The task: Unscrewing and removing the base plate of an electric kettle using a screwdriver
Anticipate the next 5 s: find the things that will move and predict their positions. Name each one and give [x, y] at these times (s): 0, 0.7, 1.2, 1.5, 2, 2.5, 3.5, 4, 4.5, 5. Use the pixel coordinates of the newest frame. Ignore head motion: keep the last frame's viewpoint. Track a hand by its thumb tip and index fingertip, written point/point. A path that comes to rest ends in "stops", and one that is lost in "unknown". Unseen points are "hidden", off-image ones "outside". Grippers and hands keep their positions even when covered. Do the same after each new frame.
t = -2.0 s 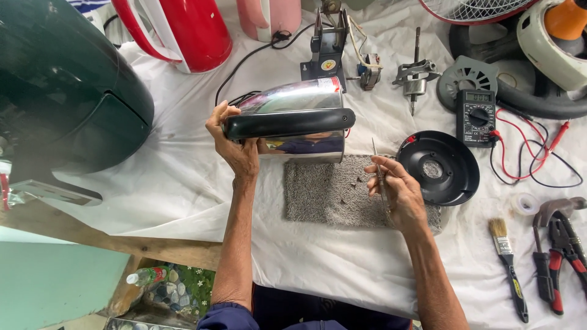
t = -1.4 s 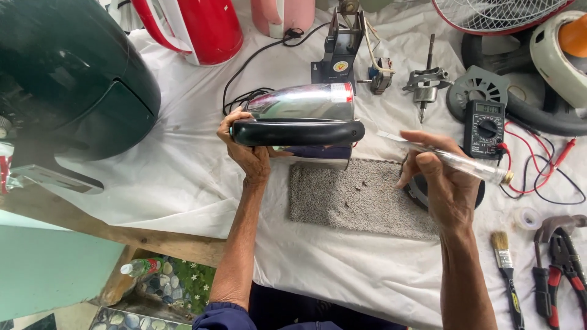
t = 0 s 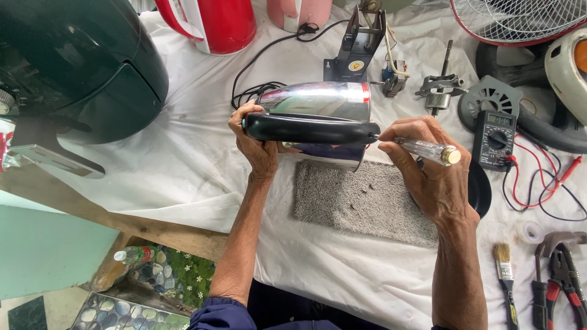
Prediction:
clear-handled tester screwdriver: [422, 148] [419, 149] [418, 149] [416, 148] [410, 146] [415, 137] [425, 134] [403, 147] [415, 118] [414, 113]
right hand: [380, 140]/[383, 137] [380, 142]/[383, 139] [379, 144]/[383, 140] [381, 142]/[384, 139] [377, 148]/[385, 119] [370, 135]/[393, 98] [382, 127]/[396, 108] [368, 150]/[366, 131] [374, 119]/[415, 74] [405, 115]/[435, 95]

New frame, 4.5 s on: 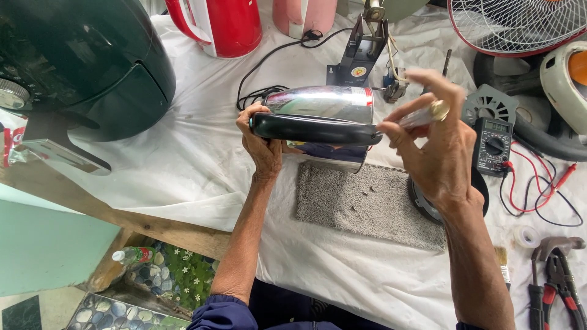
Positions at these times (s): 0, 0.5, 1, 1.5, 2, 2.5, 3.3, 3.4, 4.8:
right hand: [377, 120]/[417, 77] [407, 115]/[436, 96] [412, 103]/[442, 90] [412, 116]/[457, 107] [416, 118]/[451, 101] [420, 116]/[452, 112] [410, 126]/[441, 112] [415, 122]/[442, 115] [420, 125]/[438, 113]

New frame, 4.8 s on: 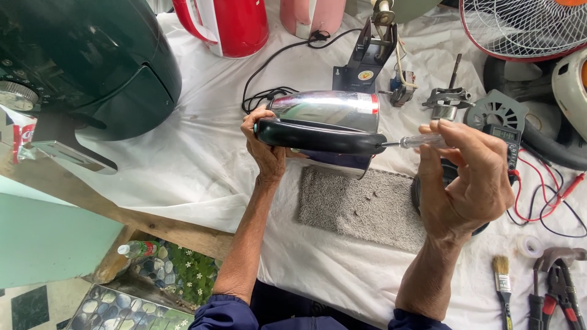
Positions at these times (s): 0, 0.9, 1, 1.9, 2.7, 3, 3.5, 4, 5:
right hand: [428, 140]/[448, 129] [437, 139]/[441, 123] [417, 145]/[445, 118] [426, 135]/[447, 120] outside unknown

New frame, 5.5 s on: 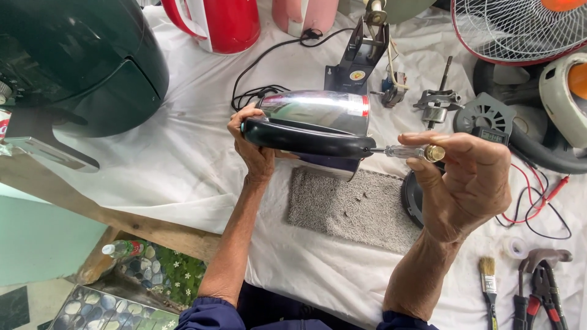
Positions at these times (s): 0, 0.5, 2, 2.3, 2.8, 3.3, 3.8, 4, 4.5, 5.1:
right hand: [410, 158]/[450, 149] [410, 159]/[450, 149] [413, 160]/[437, 147] [410, 161]/[435, 146] [411, 160]/[431, 143] [411, 159]/[440, 145] stops

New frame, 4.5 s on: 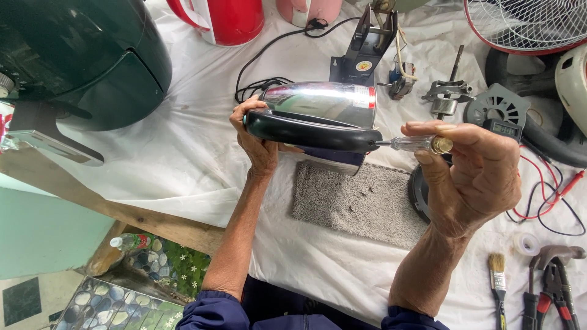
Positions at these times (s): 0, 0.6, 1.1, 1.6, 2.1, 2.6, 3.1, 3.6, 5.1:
clear-handled tester screwdriver: [415, 144] [414, 144] [412, 142] [406, 142] [410, 142] [404, 148] [403, 148] [406, 145] [416, 143]
right hand: [420, 151]/[451, 133] [422, 152]/[453, 134] [418, 148]/[450, 133] [410, 144]/[435, 139] [419, 144]/[446, 139] [409, 151]/[427, 148] [411, 149]/[425, 147] [424, 147]/[435, 145] [423, 135]/[458, 138]

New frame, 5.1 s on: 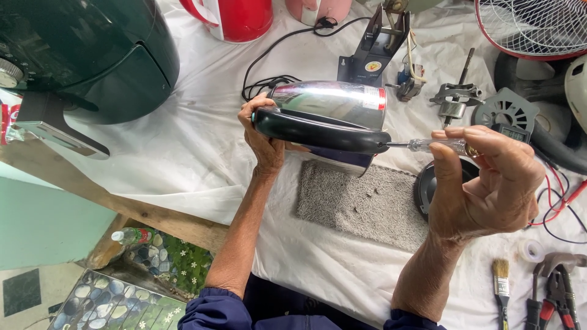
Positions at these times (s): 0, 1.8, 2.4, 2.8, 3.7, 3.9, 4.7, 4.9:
right hand: [439, 137]/[475, 142] [496, 317]/[458, 299] [452, 150]/[476, 141] [451, 147]/[477, 141] [449, 144]/[487, 139] [447, 141]/[487, 139] [444, 139]/[490, 139] [443, 138]/[489, 139]

